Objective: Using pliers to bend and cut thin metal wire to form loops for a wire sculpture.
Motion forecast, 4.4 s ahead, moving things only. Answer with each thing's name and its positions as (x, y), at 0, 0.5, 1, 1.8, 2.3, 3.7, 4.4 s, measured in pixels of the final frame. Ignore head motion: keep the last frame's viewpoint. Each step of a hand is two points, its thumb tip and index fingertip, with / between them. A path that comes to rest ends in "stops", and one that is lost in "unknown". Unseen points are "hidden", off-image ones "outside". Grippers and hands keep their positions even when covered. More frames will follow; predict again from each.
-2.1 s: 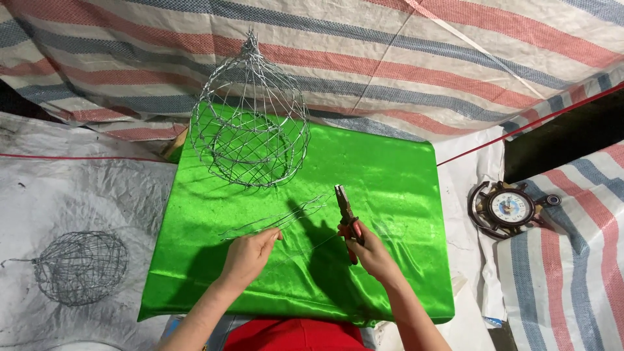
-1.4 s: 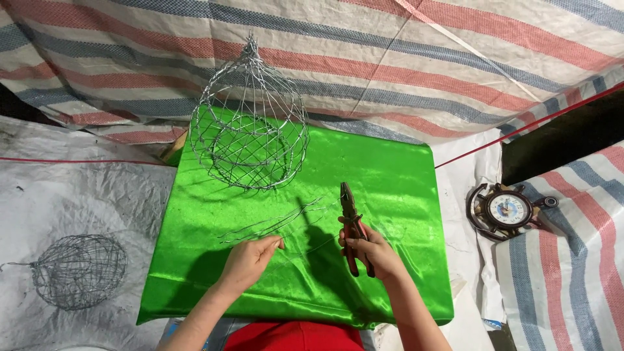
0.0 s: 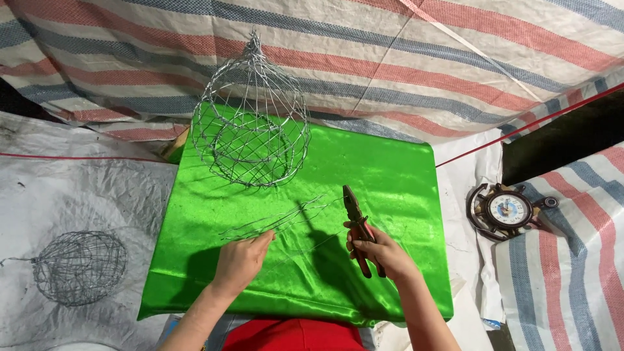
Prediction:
red-handled pliers: (358, 226) (358, 215) (369, 222) (377, 229) (377, 229) (343, 236) (356, 208)
thin metal wire piece: (308, 211) (310, 212) (295, 211) (301, 247) (338, 201) (316, 208) (322, 213)
left hand: (267, 242)/(272, 230) (271, 245)/(277, 235) (249, 244)/(255, 232) (266, 254)/(279, 243) (288, 228)/(269, 199) (288, 233)/(297, 236) (299, 242)/(307, 249)
right hand: (358, 245)/(346, 225) (358, 235)/(358, 232) (365, 236)/(361, 221) (324, 243)/(334, 248) (350, 243)/(344, 258) (338, 252)/(332, 244) (363, 221)/(365, 203)

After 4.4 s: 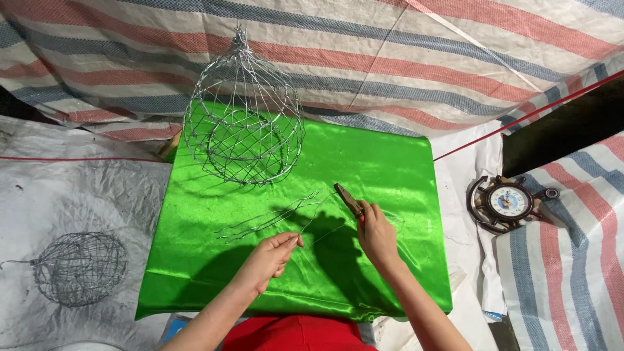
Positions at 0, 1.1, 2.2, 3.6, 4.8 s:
red-handled pliers: (352, 205) (338, 217) (334, 219) (333, 231) (341, 235)
right hand: (360, 218)/(362, 200) (339, 236)/(338, 232) (339, 234)/(340, 222) (335, 252)/(343, 252) (344, 256)/(339, 251)

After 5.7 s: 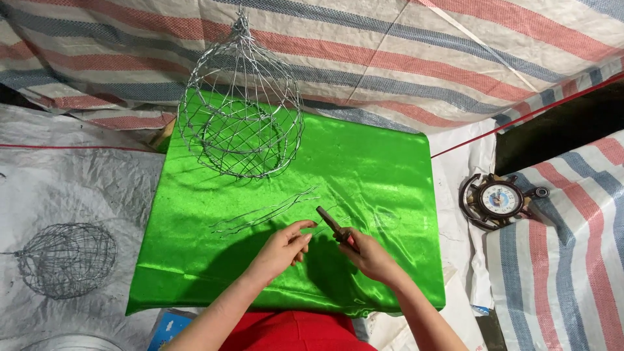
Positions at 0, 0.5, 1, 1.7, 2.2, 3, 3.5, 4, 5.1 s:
red-handled pliers: (335, 228) (346, 227) (347, 220) (345, 223) (332, 228) (331, 250) (335, 242) (332, 234) (337, 247)
thin metal wire piece: (320, 216) (318, 204) (322, 207) (322, 205) (323, 209) (327, 226) (327, 223) (318, 215) (327, 227)
left hand: (308, 236)/(315, 225) (302, 221)/(307, 219) (306, 223)/(310, 222) (306, 222)/(315, 221) (308, 223)/(315, 230) (309, 232)/(319, 233) (305, 233)/(315, 231) (307, 235)/(314, 230) (301, 238)/(310, 231)
right hand: (341, 251)/(342, 243) (342, 246)/(344, 248) (344, 240)/(345, 230) (340, 245)/(342, 225) (332, 250)/(332, 232) (328, 266)/(321, 258) (334, 257)/(328, 245) (335, 259)/(333, 250) (335, 266)/(333, 262)

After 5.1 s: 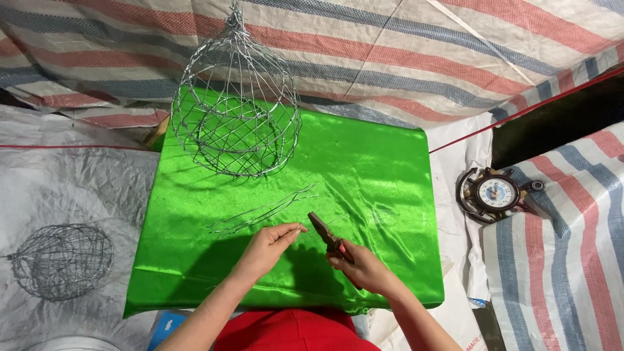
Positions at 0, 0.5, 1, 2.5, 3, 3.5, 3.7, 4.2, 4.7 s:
red-handled pliers: (333, 245) (347, 223) (341, 225) (383, 228) stops
bunch of thin wire strands: (264, 213) (264, 213) (264, 213) (267, 215) (283, 222) (277, 221) stops
right hand: (332, 263)/(329, 259) (346, 243)/(346, 234) (342, 247)/(341, 236) (291, 206)/(294, 204) (309, 235)/(311, 230) (301, 219)/(303, 216) (304, 222)/(303, 217) (309, 214)/(311, 208) (312, 215)/(314, 209)

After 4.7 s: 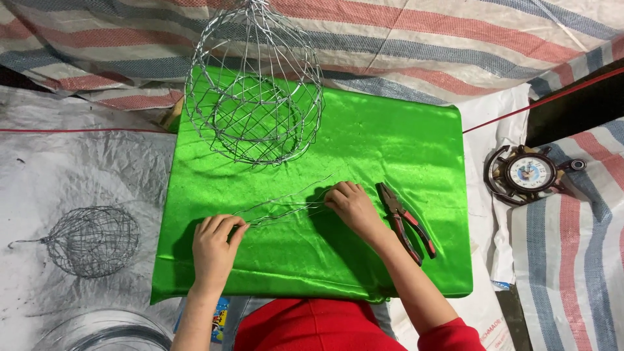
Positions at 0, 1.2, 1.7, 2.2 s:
bunch of thin wire strands: (288, 211) (318, 205) (298, 215) (306, 229)
left hand: (246, 228)/(242, 222) (275, 219)/(268, 205) (246, 216)/(241, 210) (246, 214)/(241, 214)
right hand: (328, 203)/(330, 197) (361, 208)/(357, 206) (322, 215)/(322, 208) (330, 222)/(332, 219)

